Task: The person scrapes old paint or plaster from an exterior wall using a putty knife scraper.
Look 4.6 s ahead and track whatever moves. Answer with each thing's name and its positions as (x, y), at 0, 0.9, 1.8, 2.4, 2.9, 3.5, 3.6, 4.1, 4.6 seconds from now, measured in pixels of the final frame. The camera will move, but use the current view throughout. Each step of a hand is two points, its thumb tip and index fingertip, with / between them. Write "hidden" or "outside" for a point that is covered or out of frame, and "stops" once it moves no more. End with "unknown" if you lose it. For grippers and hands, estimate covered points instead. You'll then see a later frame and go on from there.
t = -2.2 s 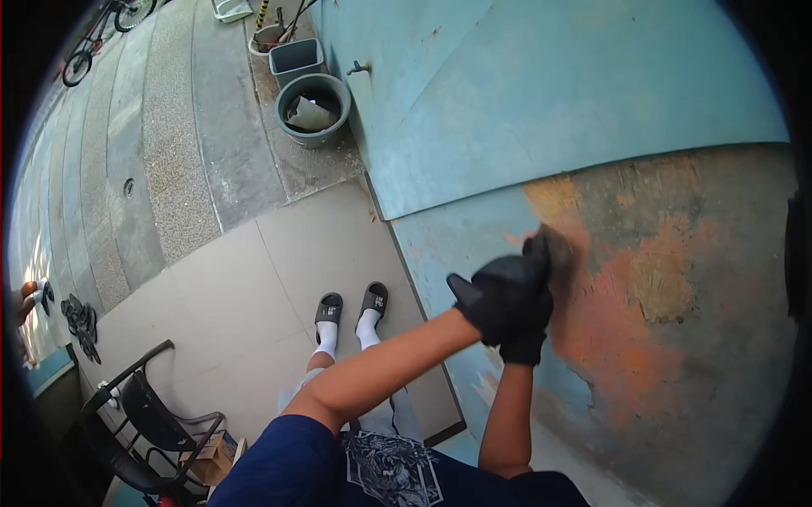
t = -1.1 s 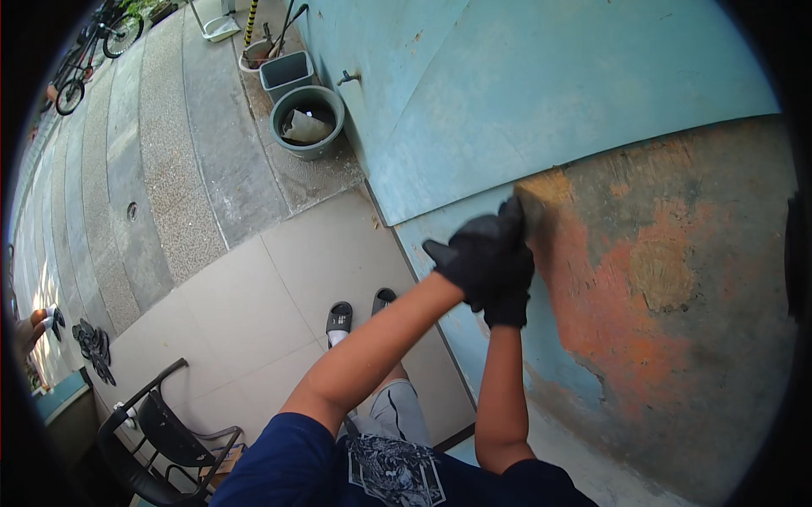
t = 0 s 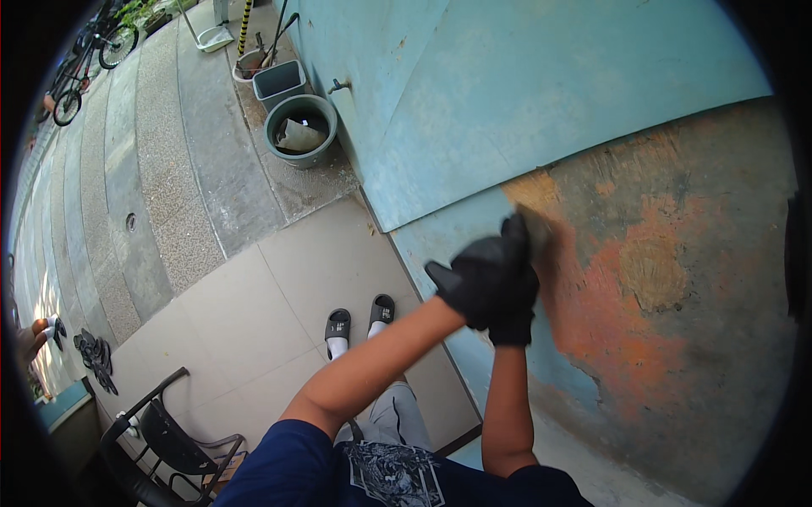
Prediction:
metal putty knife scraper: (533, 229) (532, 236) (539, 248) (548, 243) (541, 228) (547, 243) (539, 252) (523, 193) (539, 224)
left hand: (526, 268)/(522, 220) (526, 277)/(522, 227) (524, 276)/(518, 227) (529, 272)/(527, 221) (535, 268)/(533, 217) (540, 282)/(532, 230) (533, 283)/(527, 239) (545, 254)/(513, 203) (547, 275)/(528, 224)
right hand: (492, 262)/(498, 247) (499, 263)/(499, 249) (482, 250)/(488, 250) (489, 258)/(497, 262) (500, 261)/(504, 259) (514, 273)/(519, 256) (507, 297)/(514, 281) (510, 305)/(513, 287) (510, 308)/(519, 274)

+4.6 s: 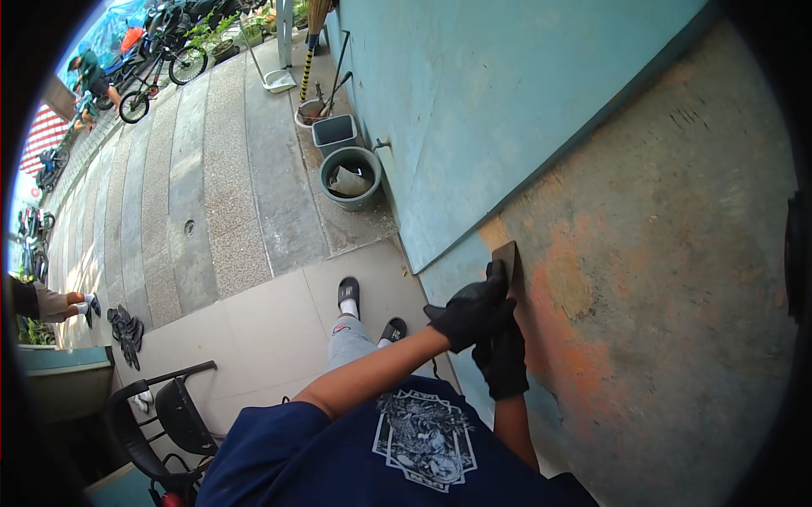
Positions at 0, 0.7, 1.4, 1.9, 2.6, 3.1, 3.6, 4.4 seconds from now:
metal putty knife scraper: (505, 257) (499, 249) (492, 248) (503, 263) (498, 258) (498, 258) (493, 251) (501, 260)
left hand: (508, 296)/(497, 257) (495, 292)/(492, 253) (491, 286)/(487, 251) (491, 298)/(492, 266) (491, 293)/(494, 257) (487, 294)/(491, 256) (487, 286)/(489, 250) (489, 296)/(493, 259)
right hand: (479, 322)/(488, 295) (466, 306)/(475, 289) (469, 316)/(474, 308) (465, 320)/(479, 306) (461, 309)/(480, 289) (462, 311)/(478, 288) (467, 308)/(483, 292) (469, 314)/(476, 311)

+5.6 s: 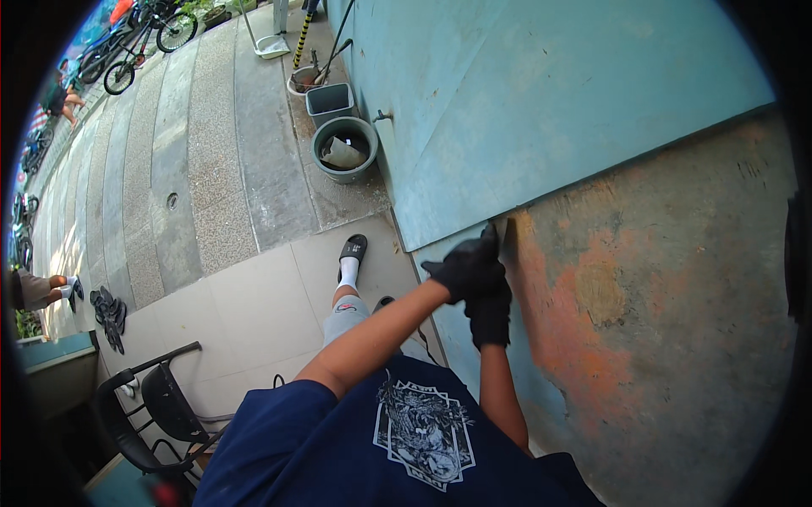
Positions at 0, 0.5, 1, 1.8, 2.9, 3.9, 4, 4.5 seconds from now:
metal putty knife scraper: (499, 229) (509, 234) (518, 247) (480, 243) (523, 266) (522, 270) (522, 271) (510, 241)
left hand: (494, 263)/(492, 227) (502, 273)/(502, 226) (508, 281)/(510, 239) (474, 272)/(473, 248) (512, 309)/(520, 275) (509, 307)/(516, 275) (511, 306)/(516, 274) (504, 281)/(506, 252)
right hand: (473, 285)/(480, 283) (473, 290)/(482, 281) (475, 284)/(482, 280) (454, 269)/(460, 257) (486, 312)/(504, 290) (480, 314)/(497, 293) (481, 313)/(499, 292) (476, 296)/(492, 272)

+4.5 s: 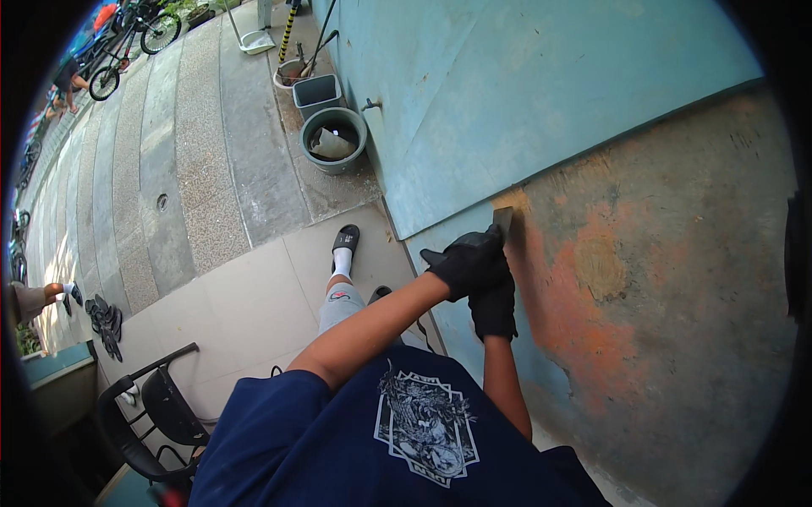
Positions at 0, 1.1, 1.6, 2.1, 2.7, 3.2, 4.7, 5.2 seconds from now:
metal putty knife scraper: (502, 221) (498, 218) (502, 229) (490, 207) (494, 222) (516, 249) (511, 243) (503, 233)
left hand: (498, 261)/(498, 231) (493, 258)/(491, 227) (494, 265)/(496, 235) (488, 247)/(485, 222) (486, 255)/(488, 225) (505, 285)/(507, 254) (502, 282)/(506, 245) (497, 269)/(500, 238)
right hand: (472, 278)/(486, 253) (464, 267)/(478, 246) (467, 271)/(478, 252) (463, 258)/(472, 247) (460, 261)/(471, 242) (478, 294)/(491, 277) (471, 288)/(485, 275) (467, 277)/(479, 264)

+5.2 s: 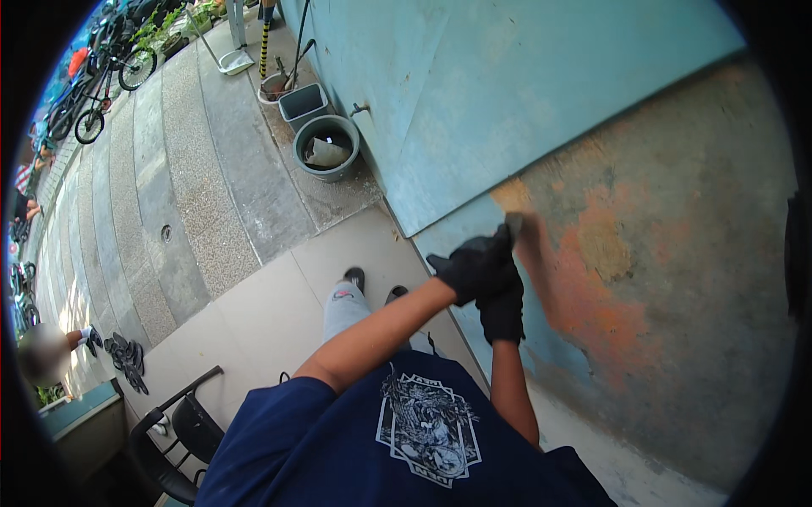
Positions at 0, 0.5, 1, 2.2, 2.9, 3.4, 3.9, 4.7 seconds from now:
metal putty knife scraper: (513, 224) (508, 217) (507, 215) (500, 209) (500, 212) (536, 236) (520, 236) (516, 223)
left hand: (510, 261)/(509, 230) (503, 250)/(500, 222) (502, 248)/(499, 216) (502, 248)/(496, 213) (496, 249)/(493, 215) (524, 270)/(521, 230) (517, 273)/(515, 240) (514, 264)/(513, 236)
right hand: (482, 272)/(491, 257) (477, 266)/(485, 258) (477, 264)/(486, 254) (472, 266)/(481, 250) (472, 261)/(479, 250) (495, 277)/(502, 266) (491, 282)/(507, 256) (483, 272)/(503, 246)

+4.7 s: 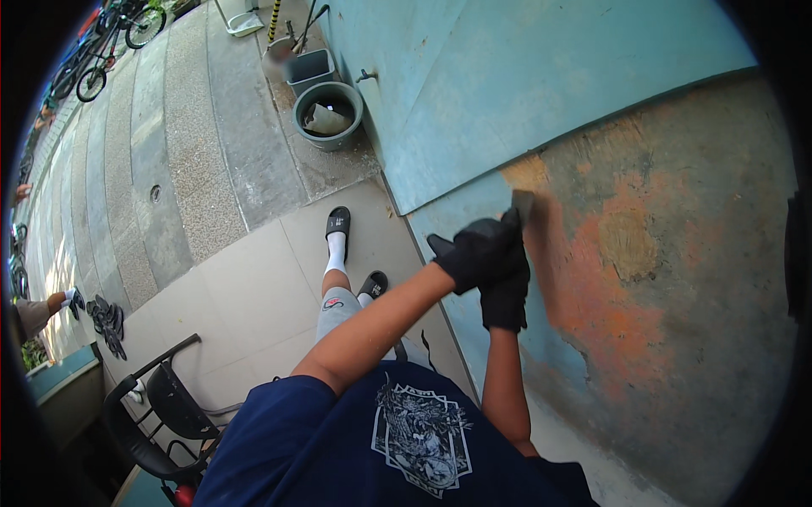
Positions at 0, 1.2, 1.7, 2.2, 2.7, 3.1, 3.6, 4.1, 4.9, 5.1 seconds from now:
metal putty knife scraper: (521, 204) (523, 205) (526, 221) (521, 207) (523, 209) (513, 193) (517, 204) (517, 204) (515, 194) (517, 202)
left hand: (516, 248)/(518, 218) (517, 246)/(519, 213) (514, 260)/(517, 224) (515, 249)/(516, 216) (512, 244)/(515, 213) (511, 235)/(511, 202) (510, 241)/(512, 211) (506, 242)/(508, 208) (508, 227)/(504, 196) (508, 238)/(505, 207)
right hand: (481, 254)/(505, 228) (490, 254)/(504, 231) (486, 260)/(505, 237) (487, 257)/(503, 237) (480, 251)/(499, 230) (480, 249)/(497, 231) (477, 246)/(494, 228) (474, 249)/(486, 239) (478, 242)/(492, 230) (474, 248)/(489, 231)

